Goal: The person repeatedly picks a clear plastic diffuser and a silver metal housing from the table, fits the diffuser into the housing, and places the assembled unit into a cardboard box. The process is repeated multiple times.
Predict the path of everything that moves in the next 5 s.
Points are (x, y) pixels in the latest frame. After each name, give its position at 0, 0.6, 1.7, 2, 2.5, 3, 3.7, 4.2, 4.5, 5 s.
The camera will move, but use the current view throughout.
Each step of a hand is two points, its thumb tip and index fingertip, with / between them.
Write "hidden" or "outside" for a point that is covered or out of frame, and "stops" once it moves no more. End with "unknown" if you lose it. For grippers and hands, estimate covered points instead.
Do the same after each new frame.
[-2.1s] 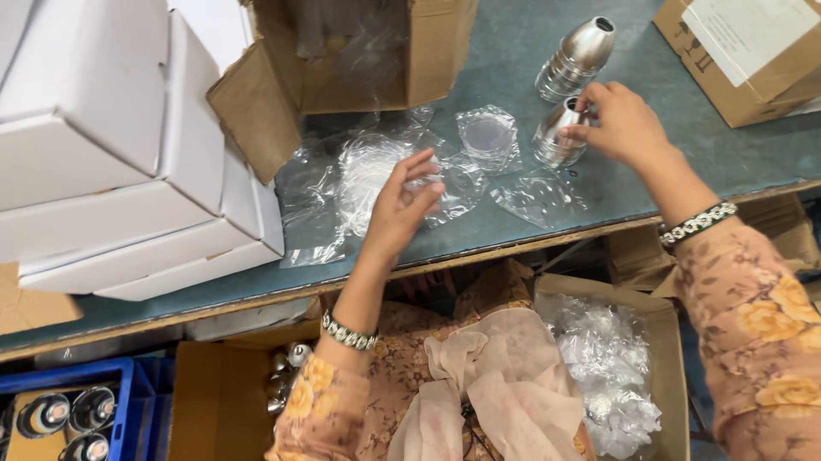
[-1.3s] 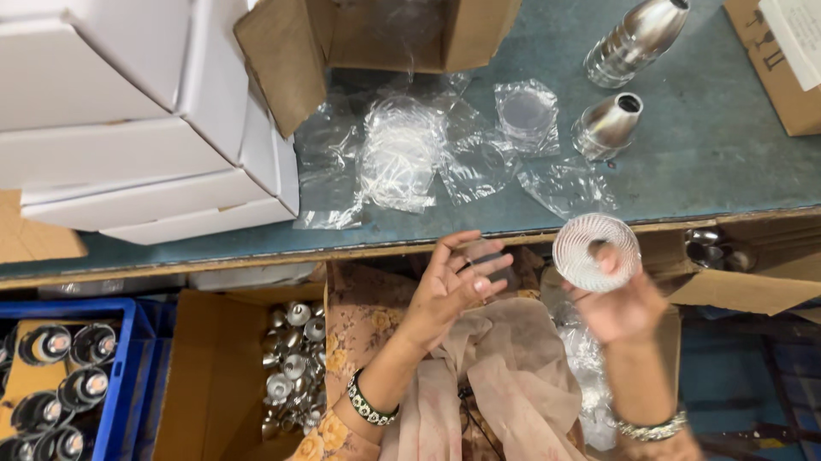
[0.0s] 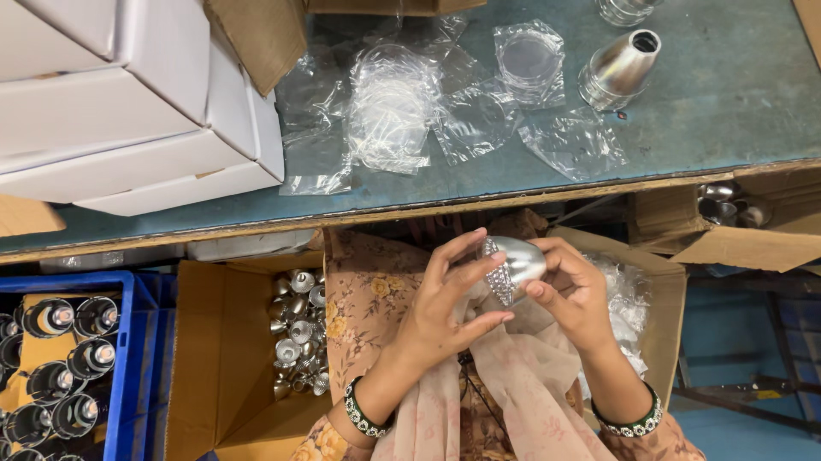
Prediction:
silver conical reflector housing: (516, 266) (516, 269) (501, 256) (509, 269) (489, 259) (493, 269) (521, 279) (745, 196) hidden hidden
clear plastic diffuser disc: (495, 271) (497, 275) (500, 264) (510, 278) (488, 265) (497, 281) (516, 284) hidden hidden hidden
left hand: (510, 321)/(501, 257) (511, 321)/(505, 258) (481, 282)/(470, 235) (483, 291)/(485, 246) (482, 271)/(473, 234) (498, 292)/(498, 258) (505, 304)/(488, 245) (506, 327)/(507, 294) (497, 301)/(496, 278) (489, 140)/(493, 95)
right hand: (530, 284)/(530, 279) (527, 283)/(532, 281) (502, 267)/(505, 226) (512, 276)/(509, 256) (524, 260)/(520, 251) (504, 287)/(510, 270) (529, 277)/(529, 249) (734, 174)/(776, 165) (704, 175)/(732, 163) (636, 248)/(645, 237)

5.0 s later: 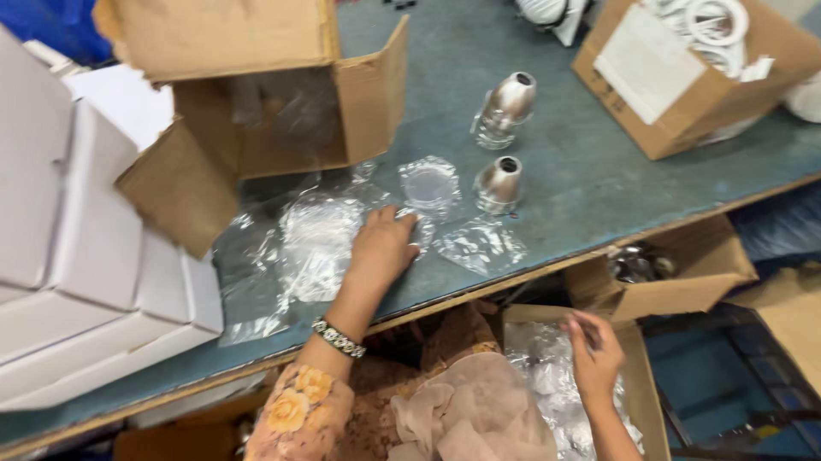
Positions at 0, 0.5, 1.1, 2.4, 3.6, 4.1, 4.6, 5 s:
silver conical reflector housing: (500, 182) (500, 182) (501, 181) (427, 303) (440, 362) (436, 370) (437, 376) (435, 380)
clear plastic diffuser disc: hidden (345, 296) (412, 408) (433, 384) (426, 376) (422, 382) (423, 387) (422, 390)
left hand: (417, 251)/(412, 214) (311, 291)/(337, 262) (395, 402)/(410, 368) (460, 405)/(432, 348) (440, 425)/(409, 356) (436, 425)/(406, 357) (439, 430)/(407, 364) (440, 430)/(407, 365)
right hand: (571, 320)/(575, 308) (500, 185)/(524, 153) (497, 188)/(519, 167) (462, 303)/(444, 306) (456, 373)/(454, 332) (453, 382)/(450, 338) (453, 384)/(450, 342) (451, 387)/(446, 345)

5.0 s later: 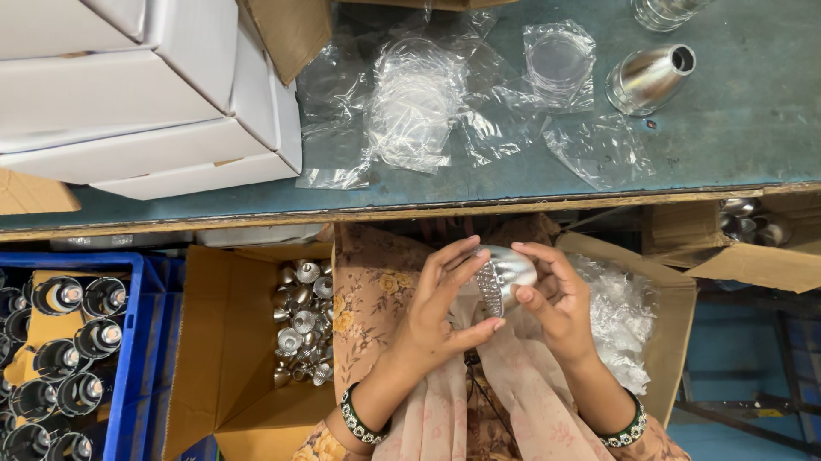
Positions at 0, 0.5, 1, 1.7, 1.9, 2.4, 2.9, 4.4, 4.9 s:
silver conical reflector housing: (507, 278) (514, 289) (519, 292) (527, 291) (518, 285) (506, 292) (593, 257) (755, 212) hidden
clear plastic diffuser disc: (489, 283) (514, 297) (520, 304) (529, 300) (522, 293) (509, 307) (589, 255) hidden hidden
left hand: (500, 324)/(485, 255) (511, 324)/(486, 254) (503, 319)/(498, 270) (519, 328)/(496, 273) (503, 316)/(492, 267) (504, 319)/(489, 267) (480, 306)/(476, 266) (502, 328)/(504, 298) (508, 324)/(510, 295)
right hand: (519, 288)/(521, 248) (510, 304)/(510, 256) (511, 311)/(511, 282) (546, 284)/(537, 267) (554, 273)/(542, 263) (508, 312)/(511, 286) (613, 242)/(597, 236) (783, 196)/(802, 202) (714, 198)/(753, 193)

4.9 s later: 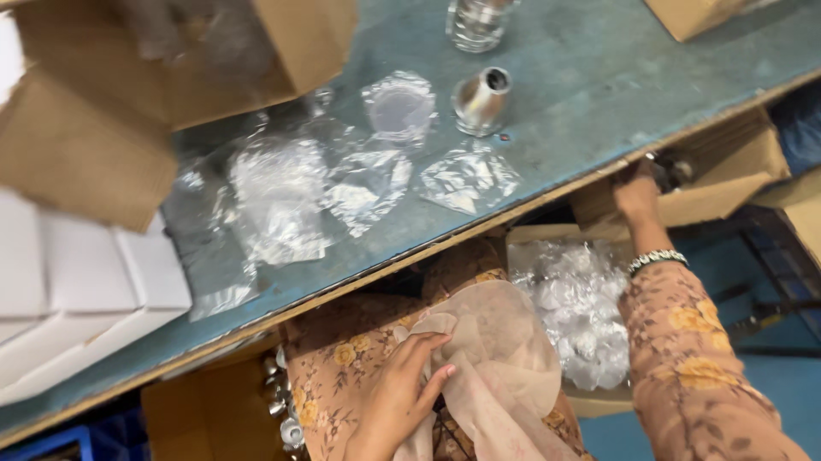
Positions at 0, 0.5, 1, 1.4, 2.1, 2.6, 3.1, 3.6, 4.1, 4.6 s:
left hand: (451, 369)/(446, 337) (442, 375)/(437, 343) (397, 398)/(388, 365) (410, 363)/(405, 338) (433, 320)/(434, 303) (423, 325)/(424, 298) (423, 328)/(422, 309) (421, 330)/(420, 312) (416, 330)/(407, 321) (383, 335)/(383, 322)
right hand: (613, 162)/(645, 144) (499, 264)/(511, 247) (508, 232)/(506, 224) (454, 117)/(509, 48) (471, 123)/(512, 67) (467, 127)/(507, 71) (474, 126)/(498, 85) (472, 126)/(492, 75) (467, 119)/(489, 65) (456, 122)/(475, 68)

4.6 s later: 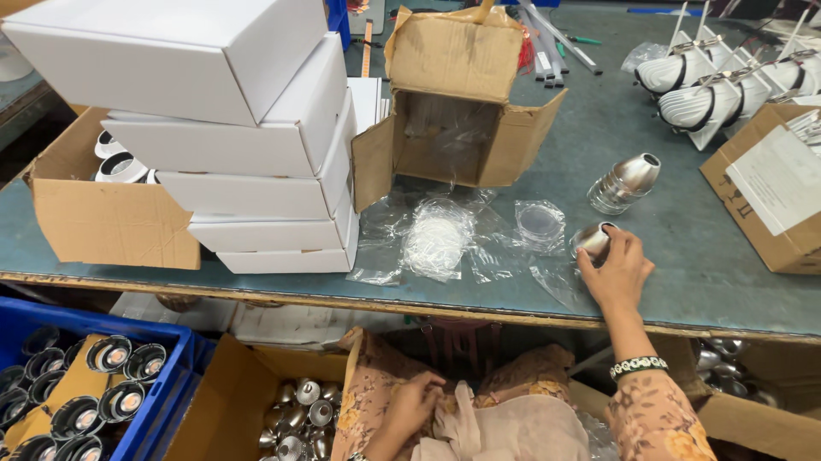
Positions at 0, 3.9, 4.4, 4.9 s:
left hand: (444, 383)/(448, 373) (410, 344)/(408, 307) (153, 256)/(129, 187) (157, 198)/(154, 185)

